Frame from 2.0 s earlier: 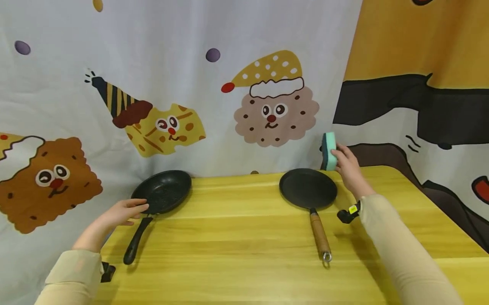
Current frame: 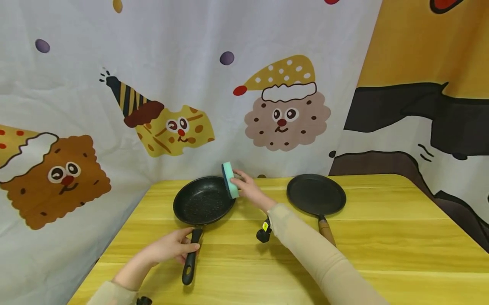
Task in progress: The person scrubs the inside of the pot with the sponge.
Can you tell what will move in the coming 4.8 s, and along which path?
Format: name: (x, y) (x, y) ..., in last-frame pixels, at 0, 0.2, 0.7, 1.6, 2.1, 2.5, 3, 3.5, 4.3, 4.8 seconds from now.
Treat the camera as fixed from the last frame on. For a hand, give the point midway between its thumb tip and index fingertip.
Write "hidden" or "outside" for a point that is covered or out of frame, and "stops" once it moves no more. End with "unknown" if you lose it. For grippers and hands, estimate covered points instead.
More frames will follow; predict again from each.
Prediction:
teal sponge with dark scouring side: (230, 180) (235, 181) (256, 180) (271, 176) (269, 183) (267, 192) (266, 201) (263, 205) (260, 209) (253, 209)
black frying pan with black handle: (204, 202) (212, 203) (232, 201) (250, 197) stops
left hand: (200, 238) (205, 237) (229, 235) (251, 228) stops
right hand: (234, 174) (238, 175) (258, 173) (274, 170) (268, 180) (265, 191) (264, 202) (262, 203) (255, 210) (250, 210)

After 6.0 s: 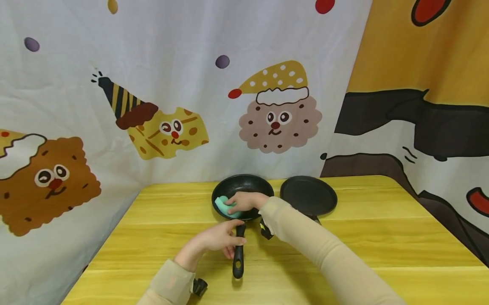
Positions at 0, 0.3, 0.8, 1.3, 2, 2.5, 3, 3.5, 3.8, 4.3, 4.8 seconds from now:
teal sponge with dark scouring side: (228, 207) (226, 203) (226, 198) (228, 192) (237, 184) (247, 184) (254, 187) (258, 193) (259, 196) (262, 201) (262, 205)
right hand: (226, 209) (226, 208) (228, 202) (232, 194) (243, 187) (255, 186) (261, 188) (264, 195) (264, 198) (267, 200) (260, 205)

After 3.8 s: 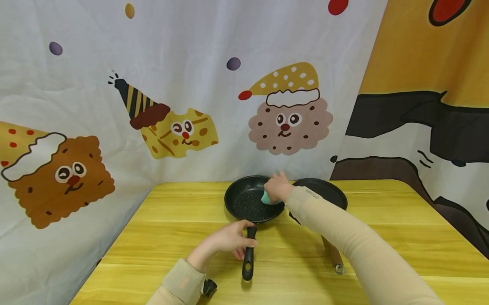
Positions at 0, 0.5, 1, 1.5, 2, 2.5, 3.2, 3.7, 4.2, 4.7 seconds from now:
teal sponge with dark scouring side: (267, 197) (270, 202) (270, 206) (262, 214) (252, 215) (244, 214) (239, 213) stops
right hand: (273, 199) (275, 202) (268, 206) (260, 212) (250, 216) (242, 215) (241, 213) (242, 215) (241, 216) (238, 213)

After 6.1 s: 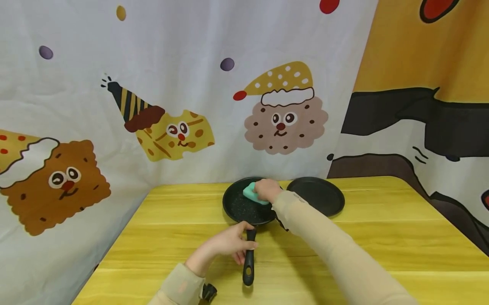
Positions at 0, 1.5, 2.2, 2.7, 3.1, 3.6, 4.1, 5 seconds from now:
teal sponge with dark scouring side: (255, 193) (259, 211) (252, 214) (248, 214) (241, 214) (236, 203) (240, 196) (253, 196)
right hand: (258, 196) (261, 215) (254, 220) (249, 219) (241, 218) (236, 207) (241, 198) (255, 199)

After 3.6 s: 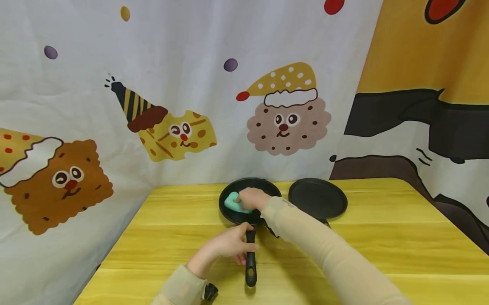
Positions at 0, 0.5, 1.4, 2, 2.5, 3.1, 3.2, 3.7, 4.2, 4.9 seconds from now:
teal sponge with dark scouring side: (238, 203) (242, 196) (256, 197) (257, 208) (249, 215) (241, 214) (241, 213) (241, 209) (241, 204) (248, 202)
right hand: (238, 207) (243, 199) (257, 200) (259, 212) (251, 221) (242, 218) (243, 217) (241, 214) (242, 207) (249, 205)

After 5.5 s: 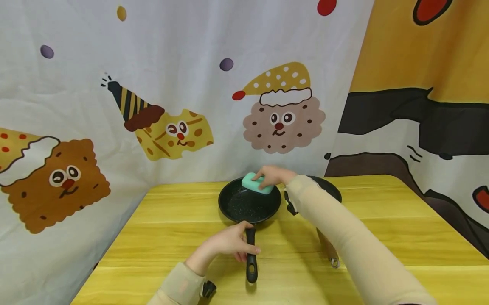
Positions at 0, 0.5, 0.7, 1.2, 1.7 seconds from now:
teal sponge with dark scouring side: (257, 184) (284, 174) (295, 169) (325, 173) (350, 180)
right hand: (256, 185) (284, 175) (295, 169) (324, 173) (349, 179)

